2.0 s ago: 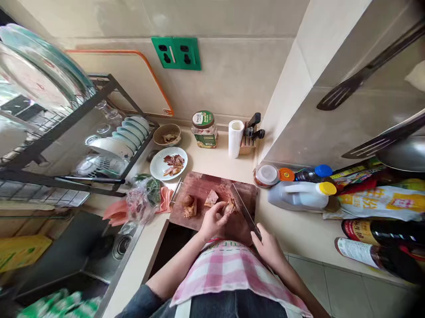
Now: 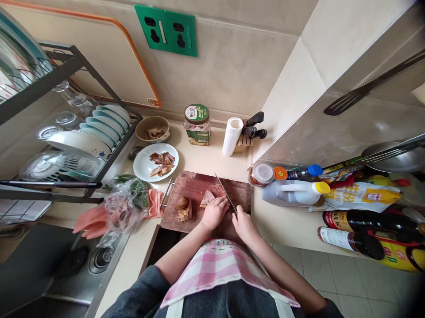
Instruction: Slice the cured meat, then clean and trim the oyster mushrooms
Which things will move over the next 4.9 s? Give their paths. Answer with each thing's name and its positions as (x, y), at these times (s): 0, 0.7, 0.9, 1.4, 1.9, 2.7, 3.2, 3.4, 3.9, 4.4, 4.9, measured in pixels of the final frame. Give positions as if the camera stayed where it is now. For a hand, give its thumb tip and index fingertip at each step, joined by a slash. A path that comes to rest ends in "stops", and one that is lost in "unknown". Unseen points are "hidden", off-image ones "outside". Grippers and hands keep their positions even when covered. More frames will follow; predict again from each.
steel cleaver with black handle: (227, 196) (234, 211) (232, 208) (232, 199) (235, 211) (224, 190) (233, 209) (228, 203) (231, 198) (238, 209) (234, 202)
left hand: (228, 206)/(229, 200) (228, 206)/(229, 202) (228, 206)/(228, 201) (225, 209)/(227, 203) (226, 208)/(228, 202) (225, 209)/(227, 202) (225, 208)/(227, 204) (225, 208)/(226, 204) (221, 212)/(225, 206) (224, 208)/(229, 203) (227, 209)/(229, 206)
right hand: (235, 214)/(234, 213) (246, 235)/(245, 235) (242, 227)/(241, 228) (239, 217)/(239, 218) (246, 233)/(246, 233) (231, 207)/(232, 207) (244, 228)/(244, 229) (238, 223)/(238, 223) (239, 215)/(239, 216) (248, 226)/(248, 227) (244, 219)/(244, 220)

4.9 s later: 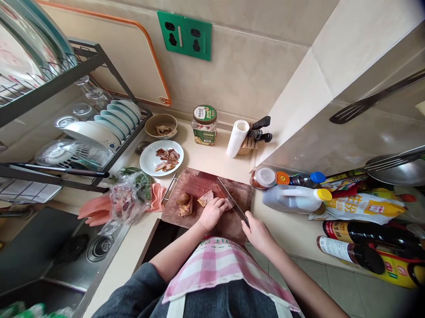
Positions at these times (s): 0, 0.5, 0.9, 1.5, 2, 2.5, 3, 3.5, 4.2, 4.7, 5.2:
steel cleaver with black handle: (234, 203) (228, 199) (237, 210) (235, 204) (230, 203) (237, 210) (233, 204) (226, 200) (227, 200) (255, 215) (244, 213)
left hand: (227, 209)/(230, 207) (224, 208)/(229, 206) (224, 209)/(229, 206) (225, 208)/(229, 205) (224, 208)/(229, 205) (224, 207)/(228, 205) (224, 206)/(227, 206) (223, 206)/(227, 205) (222, 205)/(226, 205) (222, 206)/(226, 191) (231, 209)/(232, 188)
right hand: (244, 221)/(244, 222) (238, 218)/(237, 217) (250, 228)/(249, 229) (246, 222)/(245, 222) (239, 220)/(239, 220) (248, 230)/(248, 231) (243, 222)/(242, 222) (235, 218)/(236, 218) (237, 219)/(237, 218) (259, 230)/(262, 236) (250, 229)/(253, 234)

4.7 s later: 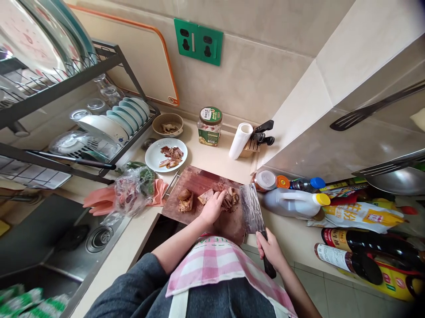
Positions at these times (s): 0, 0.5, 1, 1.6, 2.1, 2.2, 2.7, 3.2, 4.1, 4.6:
steel cleaver with black handle: (254, 216) (243, 214) (234, 201) (181, 155) (186, 151) (196, 154) (238, 203) (244, 211) stops
dark brown piece of cured meat: (229, 199) (231, 198) (221, 185) (169, 146) (171, 150) (171, 153) hidden hidden hidden hidden
cured meat block with pale fat: (205, 197) (205, 197) (205, 197) (205, 197) (205, 197) (205, 197) (208, 194) (211, 200) (218, 208) (216, 202)
left hand: (222, 206)/(227, 191) (231, 209)/(233, 189) (224, 198)/(220, 176) (175, 154)/(173, 141) (167, 152)/(168, 140) (165, 152)/(165, 141) (208, 199)/(208, 193) (212, 205)/(210, 199) (219, 205)/(216, 200) (215, 200)/(217, 201)
right hand: (257, 231)/(260, 238) (248, 229)/(250, 236) (236, 214)/(241, 219) (184, 162)/(187, 162) (193, 160)/(194, 162) (200, 165)/(202, 167) (242, 218)/(244, 222) (250, 229)/(249, 226) (249, 231)/(249, 232) (249, 229)/(248, 228)

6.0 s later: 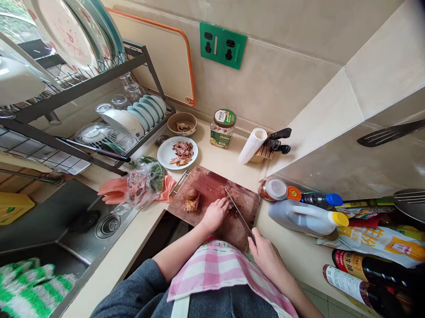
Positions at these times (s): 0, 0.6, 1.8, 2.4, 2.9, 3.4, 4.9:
steel cleaver with black handle: (240, 215) (236, 210) (241, 219) (230, 204) (239, 219) (232, 210) (236, 217)
right hand: (251, 239)/(250, 240) (245, 227)/(244, 229) (252, 241)/(251, 242) (239, 223)/(239, 224) (252, 242)/(251, 243) (242, 228)/(241, 228) (248, 236)/(247, 239)

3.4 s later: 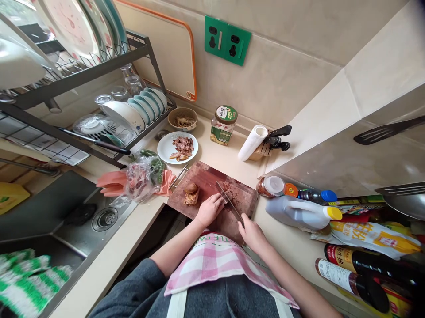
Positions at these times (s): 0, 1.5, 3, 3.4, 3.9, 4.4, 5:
steel cleaver with black handle: (231, 204) (235, 211) (222, 201) (233, 211) (232, 212) (231, 212) (217, 198)
left hand: (224, 205)/(224, 200) (221, 206)/(222, 200) (217, 203)/(220, 203) stops
right hand: (240, 221)/(239, 222) (246, 229)/(245, 232) (231, 218)/(231, 219) (244, 230)/(244, 232) (242, 230)/(241, 232) (242, 229)/(242, 232) (227, 216)/(227, 216)

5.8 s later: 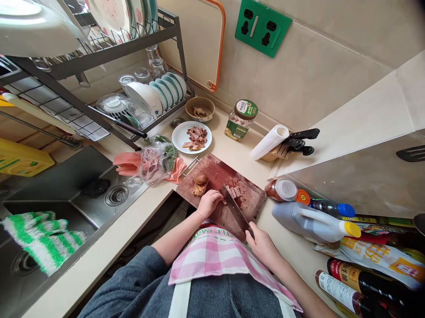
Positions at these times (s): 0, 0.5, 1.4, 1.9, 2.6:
steel cleaver with black handle: (237, 210) (223, 191) (251, 215) (243, 206) (194, 150)
cured meat block with pale fat: (232, 193) (232, 193) (233, 194) (231, 185) (185, 135)
left hand: (223, 198)/(224, 201) (223, 198)/(224, 200) (228, 204)/(230, 185) (230, 197)/(229, 177) (188, 147)/(185, 137)
right hand: (247, 231)/(247, 235) (231, 209)/(230, 209) (255, 229)/(257, 235) (246, 220)/(249, 225) (198, 155)/(200, 155)

